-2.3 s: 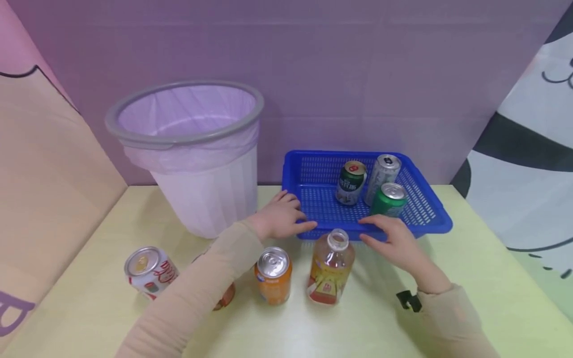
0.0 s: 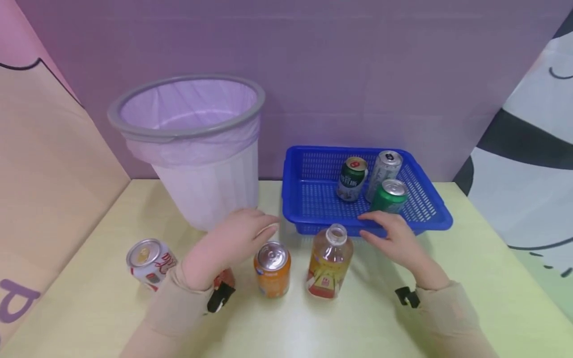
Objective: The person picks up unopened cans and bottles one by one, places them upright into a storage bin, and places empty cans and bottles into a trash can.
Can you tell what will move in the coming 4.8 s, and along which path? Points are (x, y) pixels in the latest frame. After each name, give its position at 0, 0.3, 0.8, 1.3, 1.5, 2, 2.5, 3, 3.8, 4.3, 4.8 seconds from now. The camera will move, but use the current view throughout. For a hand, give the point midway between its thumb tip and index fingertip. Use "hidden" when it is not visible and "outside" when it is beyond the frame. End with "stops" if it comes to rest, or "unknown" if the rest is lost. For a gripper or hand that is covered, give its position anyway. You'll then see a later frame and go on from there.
orange soda can: (273, 271) (273, 271) (273, 271) (273, 271) (273, 271) (270, 267) (271, 274) (269, 290) (364, 270) (396, 253) (406, 235)
left hand: (279, 226) (264, 223) (243, 218) (233, 214) (232, 214) (233, 215) (237, 219) (239, 219) (290, 232) (307, 223) (303, 217)
right hand: (361, 225) (361, 225) (373, 213) (298, 273) (265, 276) (267, 258) (265, 269) (262, 287) (367, 250) (397, 232) (407, 215)

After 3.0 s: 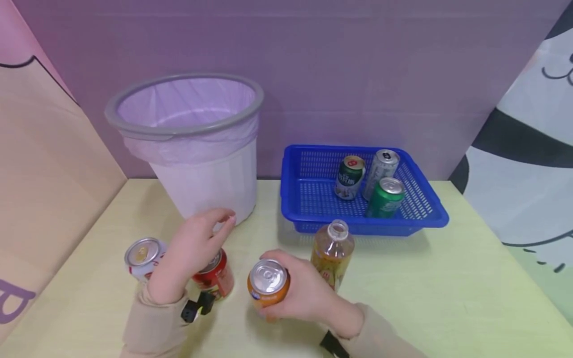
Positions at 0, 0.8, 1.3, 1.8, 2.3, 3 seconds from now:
orange soda can: (269, 287) (362, 267) (393, 250) (403, 233) (396, 199) (354, 175)
left hand: (238, 218) (289, 230) (305, 221) (302, 216) stops
right hand: (262, 285) (365, 247) (395, 230) (404, 213) (399, 179) (348, 160)

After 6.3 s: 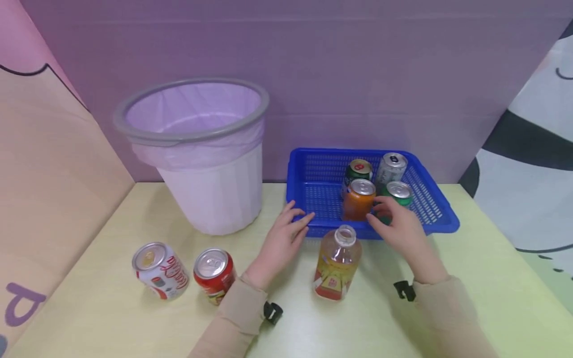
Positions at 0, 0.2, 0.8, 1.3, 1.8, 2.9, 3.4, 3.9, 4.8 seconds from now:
red cola can: (216, 275) (216, 275) (216, 275) (216, 275) (216, 275) (216, 275) (216, 275) (215, 274) (226, 269)
left hand: (311, 220) (311, 220) (310, 221) (314, 227) (284, 243) (165, 220) (171, 222) (166, 220) (171, 221)
right hand: (371, 206) (371, 213) (378, 215) (375, 218) (374, 219) (246, 297) (217, 272) (209, 273) (218, 263)

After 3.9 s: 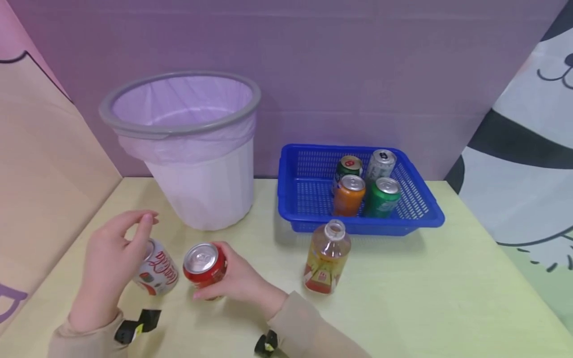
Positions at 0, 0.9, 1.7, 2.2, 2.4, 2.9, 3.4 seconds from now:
red cola can: (206, 270) (217, 265) (278, 237) (388, 224) (410, 217) (413, 207) (390, 204)
left hand: (155, 216) (160, 217) (173, 218) (191, 224) (204, 225) (284, 204) (305, 217)
right hand: (200, 268) (209, 259) (267, 223) (382, 206) (406, 197) (410, 183) (388, 184)

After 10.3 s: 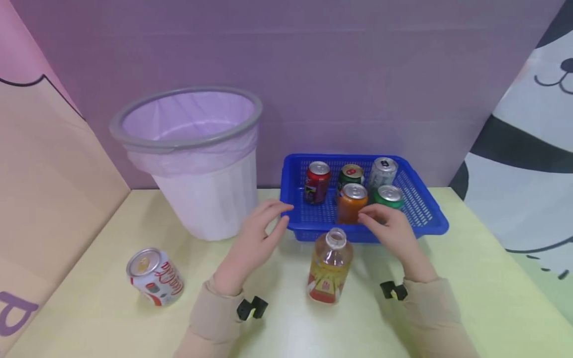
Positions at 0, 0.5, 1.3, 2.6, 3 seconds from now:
left hand: (292, 213) (223, 240) (101, 254) (86, 268) (87, 269)
right hand: (361, 214) (364, 221) (287, 275) (150, 273) (152, 282)

